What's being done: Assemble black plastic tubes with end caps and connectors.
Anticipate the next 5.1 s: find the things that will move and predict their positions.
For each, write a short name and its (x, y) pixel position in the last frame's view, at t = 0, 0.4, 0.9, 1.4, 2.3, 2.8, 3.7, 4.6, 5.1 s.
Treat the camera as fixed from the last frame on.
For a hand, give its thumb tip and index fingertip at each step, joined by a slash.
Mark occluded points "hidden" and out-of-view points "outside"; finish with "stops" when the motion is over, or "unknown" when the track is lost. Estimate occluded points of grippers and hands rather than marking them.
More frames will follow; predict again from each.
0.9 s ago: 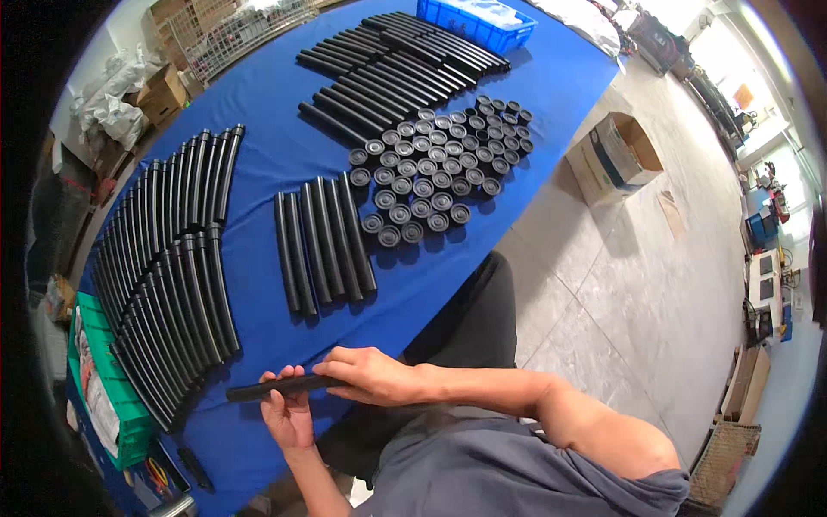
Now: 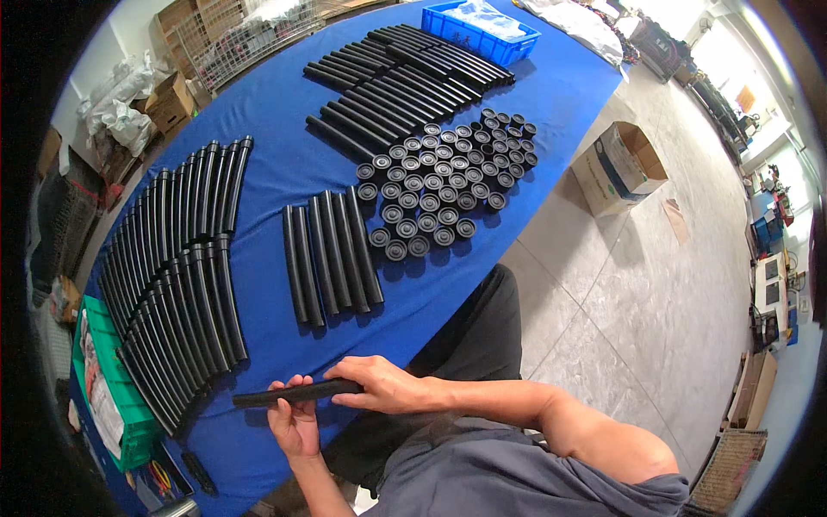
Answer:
left hand: (279, 399)/(278, 382) (280, 400)/(281, 382) (287, 398)/(285, 378) (281, 399)/(278, 379) (278, 399)/(279, 379) (296, 395)/(292, 380) (297, 392)/(292, 376) (295, 403)/(286, 384) (293, 409)/(282, 388)
right hand: (340, 401)/(327, 376) (339, 409)/(329, 384) (346, 400)/(335, 374) (339, 407)/(326, 383) (339, 405)/(328, 376) (357, 393)/(351, 370) (358, 382)/(350, 364) (362, 400)/(347, 356) (348, 392)/(344, 372)

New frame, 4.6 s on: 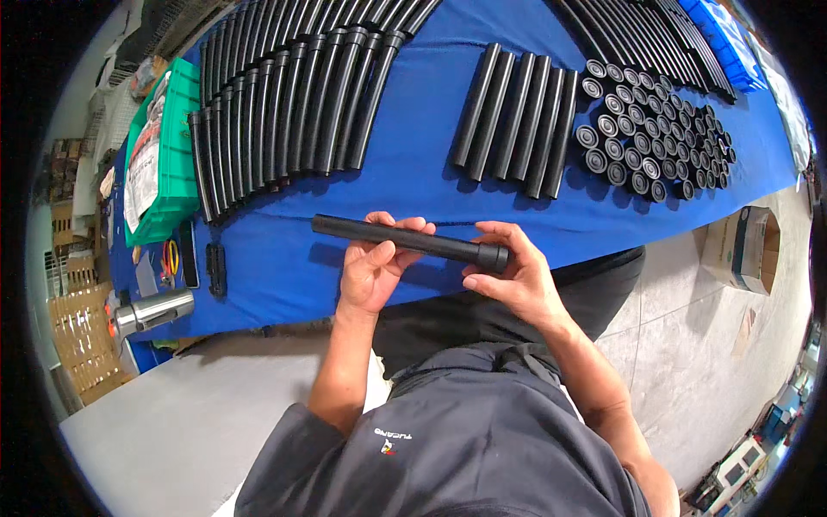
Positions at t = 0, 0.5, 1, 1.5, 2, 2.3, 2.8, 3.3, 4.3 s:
left hand: (388, 244)/(389, 218) (381, 249)/(379, 220) (373, 242)/(378, 213) (375, 245)/(374, 216) (372, 241)/(375, 212) (370, 238)/(375, 212) (367, 237)/(371, 212) (374, 235)/(379, 211) (340, 215)/(324, 196)
right hand: (465, 281)/(477, 226) (455, 263)/(462, 240) (450, 273)/(454, 244) (448, 262)/(453, 234) (444, 272)/(441, 242) (442, 269)/(443, 243) (442, 271)/(446, 237) (446, 270)/(454, 236) (471, 247)/(473, 228)

